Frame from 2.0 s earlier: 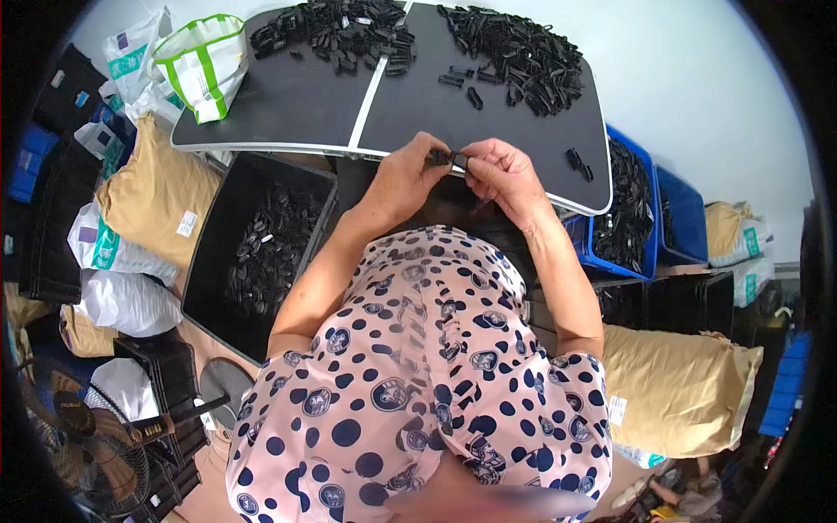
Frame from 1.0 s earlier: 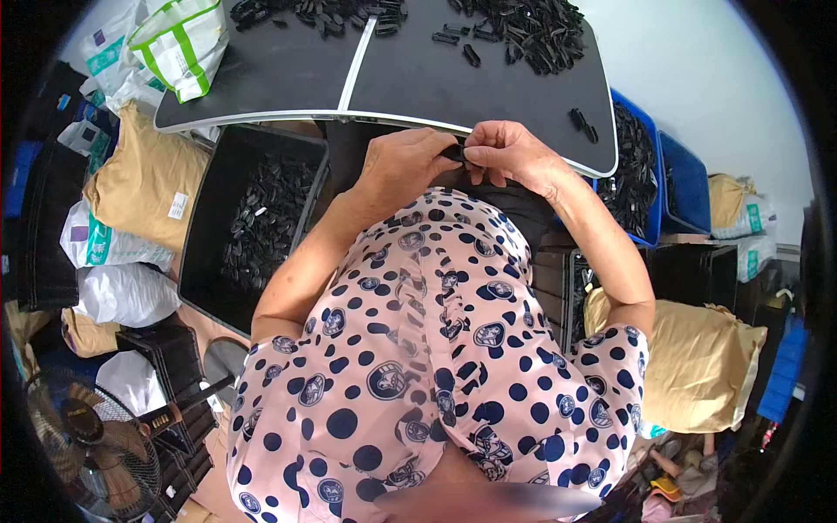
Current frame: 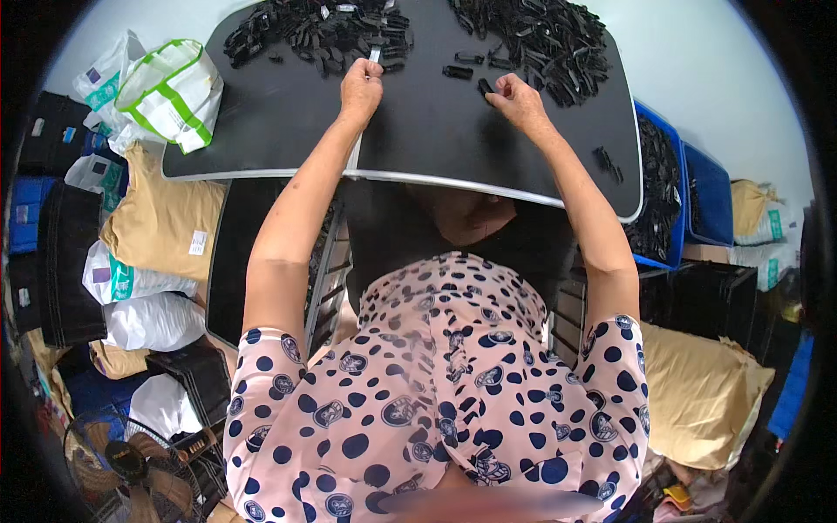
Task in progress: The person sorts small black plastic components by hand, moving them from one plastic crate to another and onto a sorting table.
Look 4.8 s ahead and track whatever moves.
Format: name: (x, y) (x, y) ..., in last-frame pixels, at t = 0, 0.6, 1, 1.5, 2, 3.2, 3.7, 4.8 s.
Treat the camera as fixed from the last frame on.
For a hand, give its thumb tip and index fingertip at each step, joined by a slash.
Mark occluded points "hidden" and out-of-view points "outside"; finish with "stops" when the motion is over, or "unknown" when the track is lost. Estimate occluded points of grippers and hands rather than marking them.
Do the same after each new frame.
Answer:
black plastic clip half: (485, 89) (485, 102) (456, 110) (440, 116) (432, 128) hidden hidden hidden
black plastic clip half: (458, 72) (458, 72) (458, 72) (458, 72) (458, 72) (469, 88) (526, 135) (460, 137)
black plastic clip cover: hidden (416, 93) (448, 114) (437, 124) (431, 136) hidden hidden hidden
black plastic clip cover: hidden hidden hidden hidden hidden hidden (419, 58) (451, 139)
left hand: (384, 71)/(380, 68) (409, 93)/(416, 77) (446, 127)/(456, 107) (438, 135)/(443, 117) (434, 144)/(433, 126) (286, 201)/(274, 187) (427, 61)/(423, 51) (452, 149)/(458, 132)
right hand: (485, 98)/(498, 91) (478, 107)/(477, 96) (471, 111)/(472, 108) (461, 116)/(463, 113) (451, 130)/(457, 128) (463, 99)/(468, 79) (538, 126)/(518, 116) (473, 132)/(468, 132)

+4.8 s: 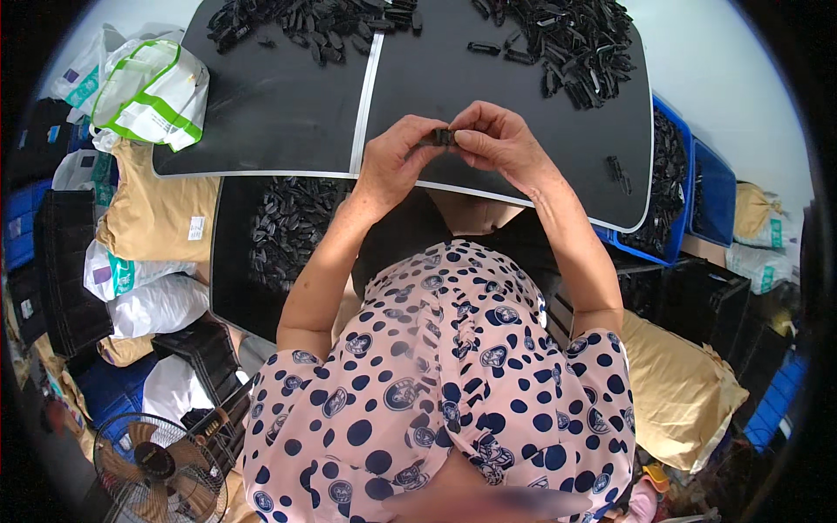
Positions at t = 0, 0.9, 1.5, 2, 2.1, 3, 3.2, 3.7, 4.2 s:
black plastic clip half: (446, 136) (479, 150) (496, 144) hidden hidden hidden hidden hidden hidden
black plastic clip half: (484, 48) (484, 48) (484, 48) (484, 48) (494, 53) (485, 115) (474, 122) (487, 138) (491, 153)
black plastic clip cover: (437, 137) (472, 150) (494, 139) hidden hidden hidden hidden hidden hidden
black plastic clip cover: hidden hidden hidden hidden (437, 19) (486, 110) (473, 120) (481, 142) (487, 155)
left hand: (438, 146)/(444, 129) (470, 160)/(477, 139) (491, 138)/(495, 129) (454, 40)/(460, 39) (429, 23)/(437, 14) (478, 106)/(482, 96) (473, 119)/(475, 112) (479, 154)/(483, 135) (482, 166)/(493, 148)
right hand: (459, 134)/(453, 131) (495, 146)/(491, 145) (511, 130)/(478, 145) (491, 75)/(491, 75) (500, 56)/(509, 45) (502, 110)/(499, 106) (487, 125)/(489, 119) (510, 148)/(508, 136) (518, 156)/(510, 148)

